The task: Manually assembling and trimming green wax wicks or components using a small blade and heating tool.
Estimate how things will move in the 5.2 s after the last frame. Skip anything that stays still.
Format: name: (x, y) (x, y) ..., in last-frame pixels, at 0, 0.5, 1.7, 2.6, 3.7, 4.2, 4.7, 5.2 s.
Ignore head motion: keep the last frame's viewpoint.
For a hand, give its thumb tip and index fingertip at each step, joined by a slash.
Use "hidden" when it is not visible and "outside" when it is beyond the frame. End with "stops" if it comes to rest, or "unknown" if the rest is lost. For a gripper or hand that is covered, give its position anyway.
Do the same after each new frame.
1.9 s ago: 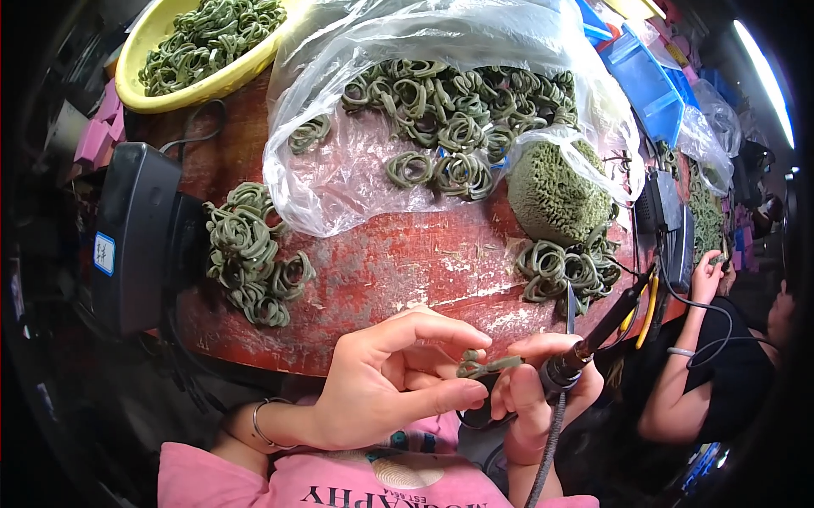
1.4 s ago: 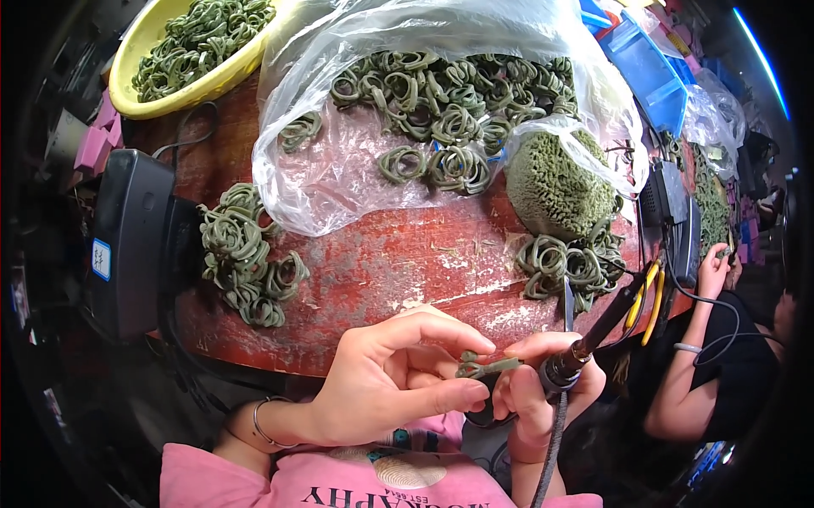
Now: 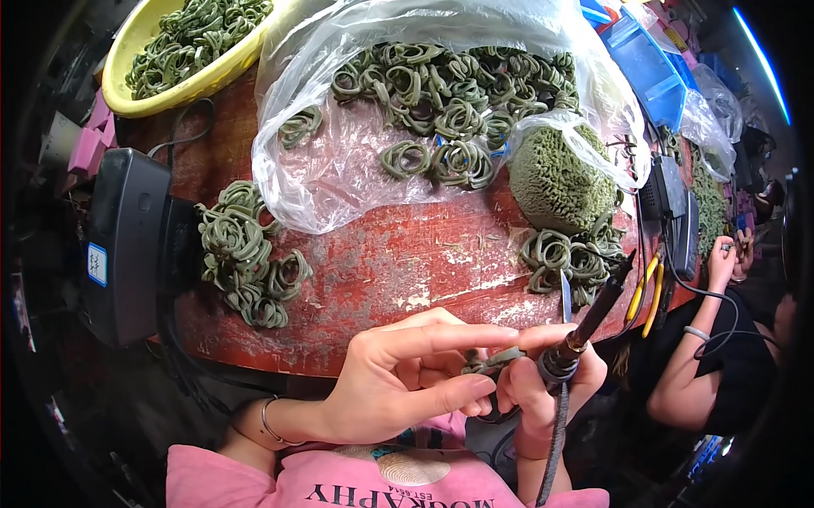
green wax coiled ring: (493, 362) (493, 364) (498, 381) (499, 354) (474, 308) (471, 309) (473, 308) (478, 310)
black soldering iron: (579, 338) (578, 341) (606, 348) (624, 321) (601, 276) (596, 270) (594, 313) (551, 342)
thin blade knife with gray wrapped handle: (563, 394) (561, 396) (584, 391) (602, 380) (600, 357) (594, 356) (587, 383) (554, 390)
left hand: (479, 387)/(501, 335) (470, 390)/(503, 341) (495, 408)/(529, 359) (492, 375)/(518, 335) (466, 345)/(477, 280) (467, 344)/(478, 279) (466, 335)/(475, 273) (475, 340)/(485, 280)
right hand: (504, 361)/(515, 338) (501, 365)/(512, 339) (533, 368)/(536, 351) (562, 331)/(570, 306) (574, 304)/(594, 307) (578, 296)/(589, 312) (557, 339)/(577, 330) (490, 378)/(517, 347)

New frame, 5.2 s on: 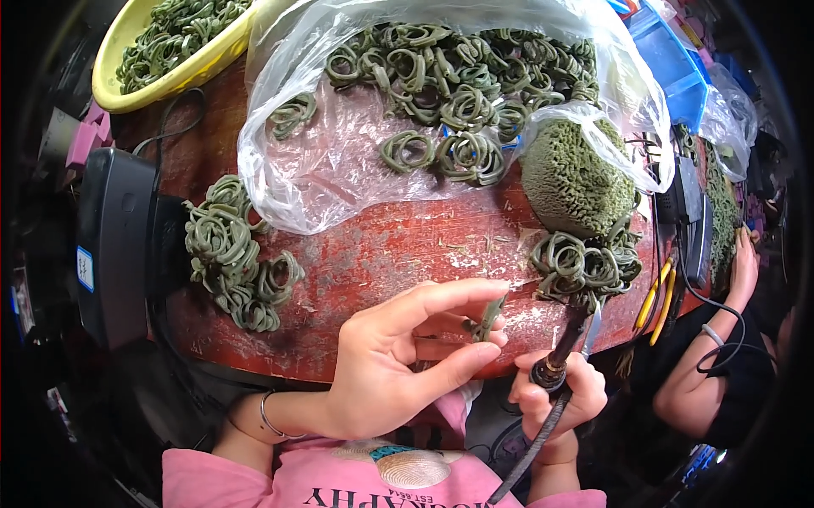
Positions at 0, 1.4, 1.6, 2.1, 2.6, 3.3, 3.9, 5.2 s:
green wax coiled ring: (486, 320) (492, 395) (492, 398) (496, 390) (460, 312) stops
black soldering iron: (561, 353) (590, 348) (590, 349) (605, 350) (543, 375) (525, 369) (522, 361) (526, 367)
thin blade knife with gray wrapped handle: (561, 404) (589, 395) (588, 394) (596, 389) (562, 409) (560, 404) (555, 398) (557, 406)
left hand: (481, 353)/(495, 288) (479, 422)/(501, 382) (479, 425)/(503, 397) (479, 425)/(502, 390) (458, 347)/(463, 311) (457, 341)/(463, 305) (444, 338)/(454, 309) (446, 341)/(455, 309)
right hand: (495, 389)/(526, 356) (522, 386)/(521, 359) (524, 392)/(521, 366) (533, 381)/(535, 355) (497, 398)/(534, 372) (496, 394)/(533, 374) (493, 388)/(531, 367) (498, 391)/(534, 373)

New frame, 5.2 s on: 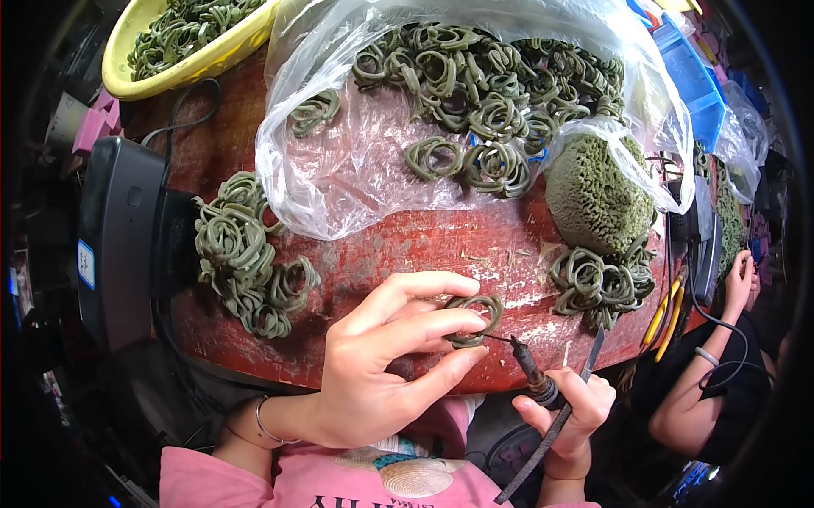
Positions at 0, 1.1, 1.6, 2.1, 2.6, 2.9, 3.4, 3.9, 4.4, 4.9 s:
green wax coiled ring: (473, 320) (473, 328) (487, 319) (472, 302) (475, 301) (477, 298) (482, 297) (486, 299) stops
black soldering iron: (534, 376) (616, 296) (588, 377) (503, 371) (504, 373) (507, 373) (512, 374) (524, 381) (519, 377) (532, 379)
thin blade knife with gray wrapped handle: (562, 415) (613, 376) (582, 429) (536, 415) (538, 416) (540, 417) (545, 415) (549, 417) stops
left hand: (463, 350)/(474, 320) (471, 366)/(475, 331) (459, 364)/(466, 329) (441, 344)/(450, 304) (445, 338)/(454, 302) (441, 338)/(454, 301) (445, 339)/(457, 298) (455, 347)/(466, 304) stops
right hand: (506, 399)/(542, 382) (593, 327)/(615, 335) (532, 411)/(563, 377) (471, 405)/(508, 378) (471, 407)/(510, 379) (473, 410)/(512, 381) (478, 409)/(515, 382) (488, 414)/(516, 384) (487, 409)/(515, 383) (499, 411)/(524, 388)

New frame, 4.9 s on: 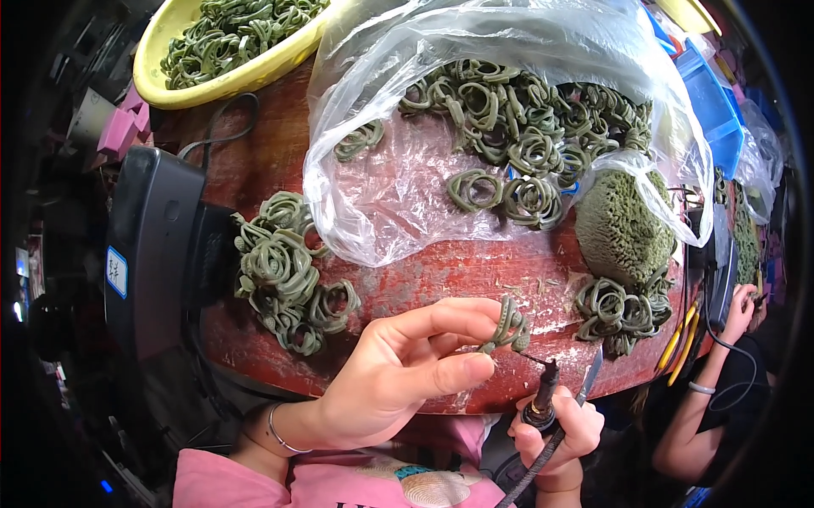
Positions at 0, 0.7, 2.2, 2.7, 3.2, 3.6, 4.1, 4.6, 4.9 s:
green wax coiled ring: (510, 328) (512, 330) (507, 324) (502, 323) (494, 322) stops
black soldering iron: (543, 398) (538, 393) (538, 389) (535, 391) (533, 389) stops
left hand: (478, 368)/(488, 331) (483, 371)/(494, 334) (496, 373)/(494, 330) (491, 372)/(490, 331) (479, 372)/(482, 330) (475, 370)/(477, 326) (480, 372)/(479, 329) stops
right hand: (510, 426)/(535, 405) (503, 422)/(531, 401) (507, 417)/(536, 397) (506, 414)/(533, 398) (499, 418)/(526, 400) (491, 415)/(523, 396) (499, 414)/(525, 400) (506, 417)/(524, 402) (500, 414)/(523, 402)

